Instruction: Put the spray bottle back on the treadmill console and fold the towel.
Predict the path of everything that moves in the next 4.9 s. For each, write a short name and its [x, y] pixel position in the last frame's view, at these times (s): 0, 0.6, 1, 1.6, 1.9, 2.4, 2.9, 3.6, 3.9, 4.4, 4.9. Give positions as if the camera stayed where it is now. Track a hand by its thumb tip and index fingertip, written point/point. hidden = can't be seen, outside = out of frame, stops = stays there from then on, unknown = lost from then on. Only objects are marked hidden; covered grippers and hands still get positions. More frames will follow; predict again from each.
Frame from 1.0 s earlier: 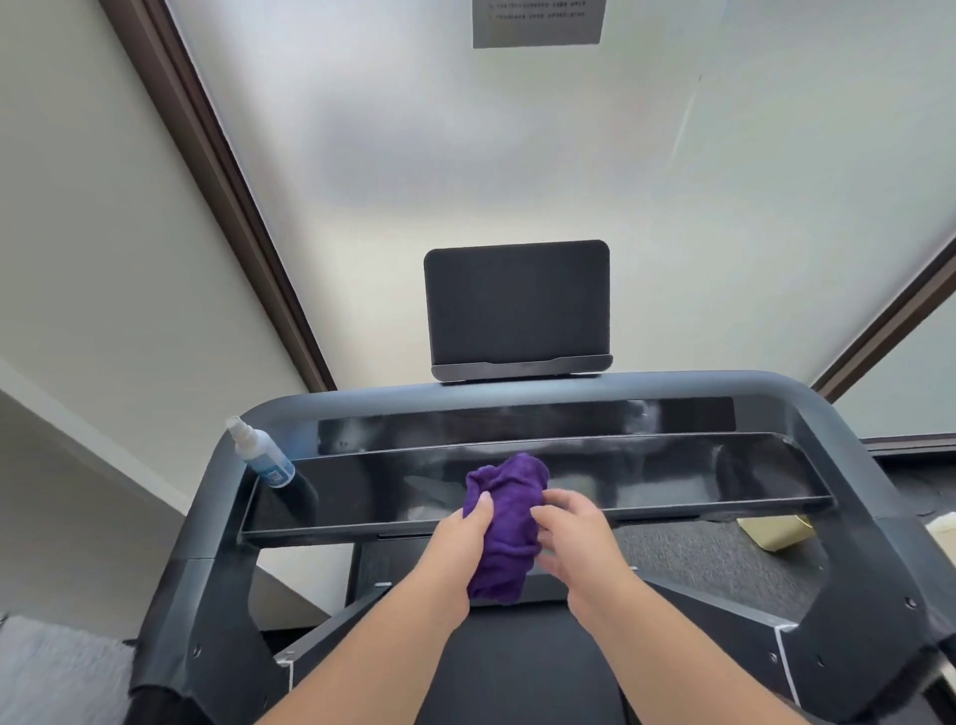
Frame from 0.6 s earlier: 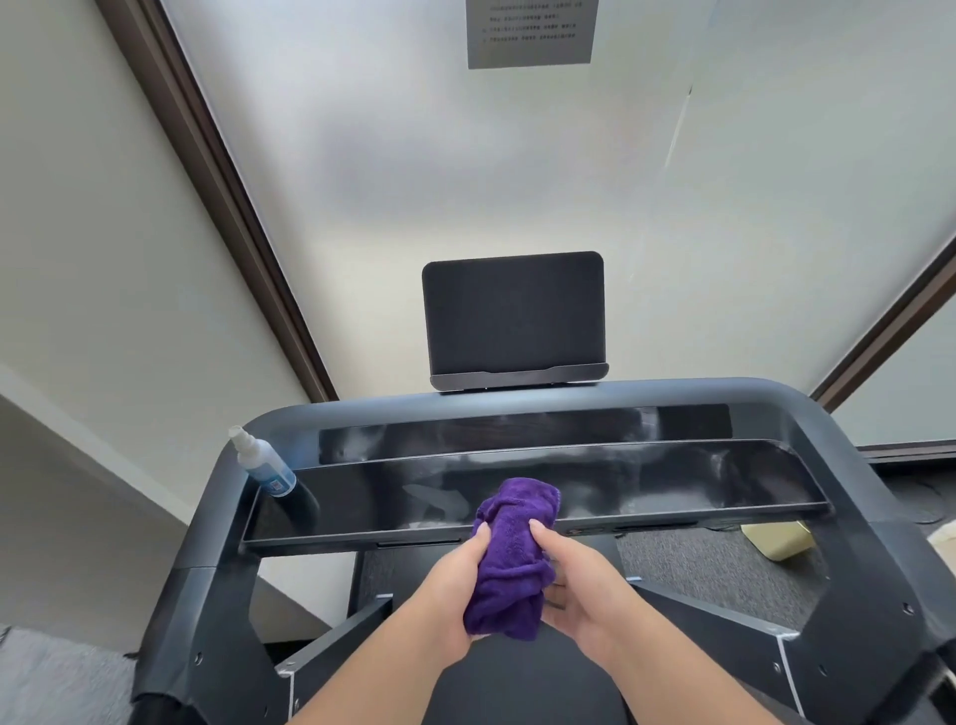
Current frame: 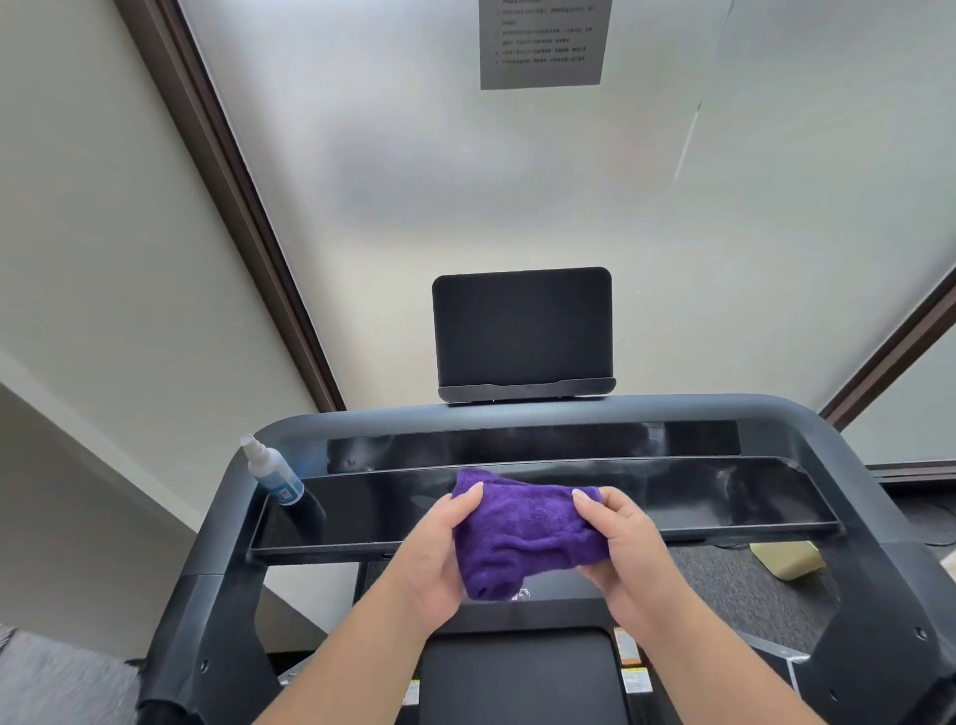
purple towel: [523, 532] [515, 538] [521, 590] [507, 502] [508, 501] [508, 515] [489, 524] [448, 528] [443, 545] [440, 549] [419, 541]
left hand: [485, 493]/[498, 500] [473, 496]/[490, 501] [472, 579]/[482, 583] [400, 475]/[382, 441] [420, 522]/[408, 520] [415, 528]/[420, 524] [426, 541]/[435, 540] [415, 529]/[441, 540] [405, 519]/[447, 533] [435, 524]/[456, 535] [408, 530]/[402, 518]
right hand: [569, 499]/[567, 501] [571, 515]/[577, 492] [602, 542]/[605, 527] [608, 502]/[612, 492] [615, 528]/[635, 530] [602, 532]/[600, 530] [565, 501]/[572, 512] [401, 599]/[407, 583] [474, 541]/[476, 550] [470, 515]/[452, 459] [460, 531]/[471, 547]

